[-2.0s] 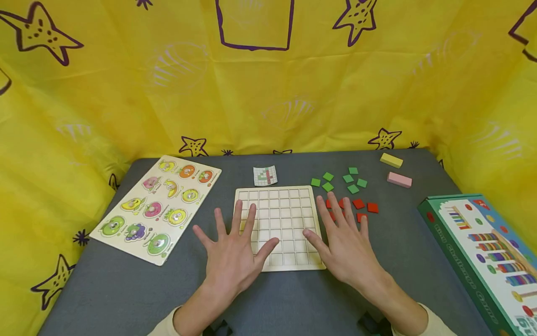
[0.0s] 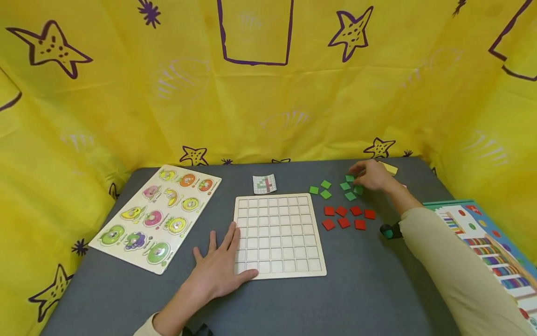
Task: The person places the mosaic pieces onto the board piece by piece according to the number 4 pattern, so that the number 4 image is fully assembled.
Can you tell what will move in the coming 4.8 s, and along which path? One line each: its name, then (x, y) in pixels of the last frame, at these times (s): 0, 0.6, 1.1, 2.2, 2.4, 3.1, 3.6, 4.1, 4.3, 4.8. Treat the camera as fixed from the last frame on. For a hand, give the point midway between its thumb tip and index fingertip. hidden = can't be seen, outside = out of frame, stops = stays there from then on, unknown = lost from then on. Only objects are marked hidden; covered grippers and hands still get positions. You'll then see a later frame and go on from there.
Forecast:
green square mosaic tile: (350, 178) (349, 178) (348, 177) (329, 170) (322, 172) (306, 181) (299, 184) (293, 190) (291, 192) (285, 198)
right hand: (351, 177) (348, 176) (346, 177) (326, 171) (319, 173) (303, 181) (296, 185) (290, 192) (288, 193) (282, 199)

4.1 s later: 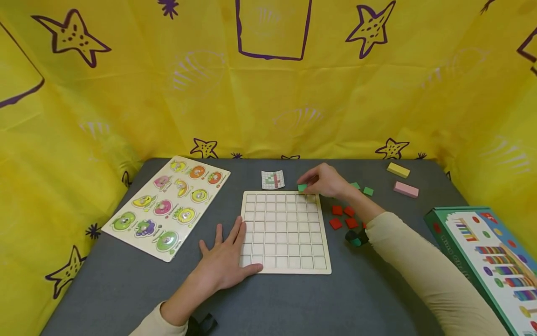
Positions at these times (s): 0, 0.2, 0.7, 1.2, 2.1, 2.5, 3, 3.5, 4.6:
green square mosaic tile: (302, 188) (300, 189) (293, 195) stops
right hand: (299, 189) (297, 191) (291, 196) (289, 198) (309, 180) (330, 175) (336, 181) (339, 181) (351, 186)

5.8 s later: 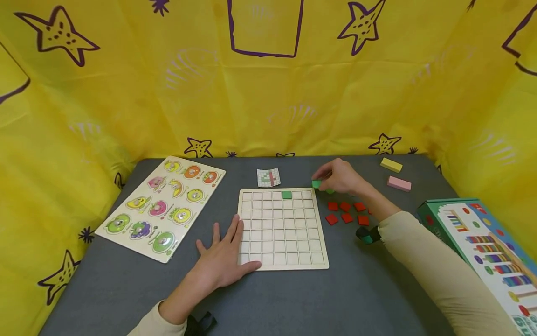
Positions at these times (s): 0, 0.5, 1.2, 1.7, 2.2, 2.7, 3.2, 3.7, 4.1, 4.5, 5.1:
green square mosaic tile: (316, 184) (294, 193) (279, 201) stops
right hand: (315, 185) (293, 195) (277, 203) (275, 204) (281, 194) (314, 178) (328, 178) (327, 179) (327, 178) (326, 178) (320, 177)

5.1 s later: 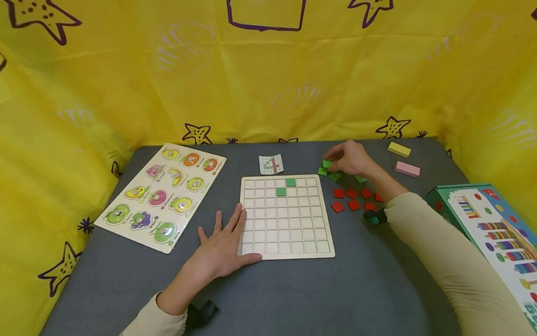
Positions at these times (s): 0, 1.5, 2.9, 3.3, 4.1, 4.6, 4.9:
light green square mosaic tile: (327, 164) (275, 197) (271, 200) stops
right hand: (325, 165) (274, 201) (269, 203) (277, 192) (319, 170) (332, 175) (333, 176)

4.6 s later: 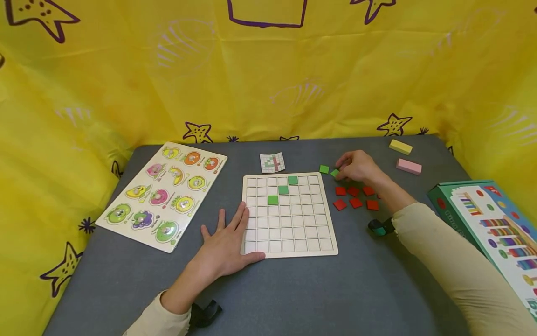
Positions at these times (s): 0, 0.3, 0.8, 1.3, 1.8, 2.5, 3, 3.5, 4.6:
light green square mosaic tile: (335, 173) (335, 173) (334, 173) (335, 174) (331, 174) (309, 184) (289, 195) (270, 203) (261, 209)
right hand: (334, 173) (334, 175) (334, 175) (335, 175) (331, 175) (306, 185) (287, 197) (269, 207) (259, 213)

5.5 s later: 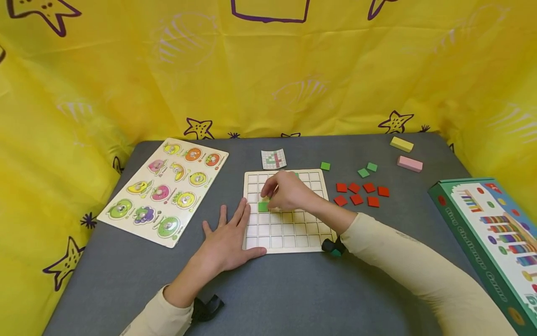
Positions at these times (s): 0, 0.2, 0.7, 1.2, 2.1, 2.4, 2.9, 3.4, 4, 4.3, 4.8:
green square mosaic tile: (372, 167) (372, 167) (372, 167) (372, 167) (372, 167) (372, 167) (373, 167) (373, 167) (374, 166) (370, 165) (359, 166)
right hand: (264, 204) (269, 197) (298, 179) (325, 173) (362, 159) (369, 162) (373, 166) (372, 167) (374, 166) (371, 165) (358, 166)

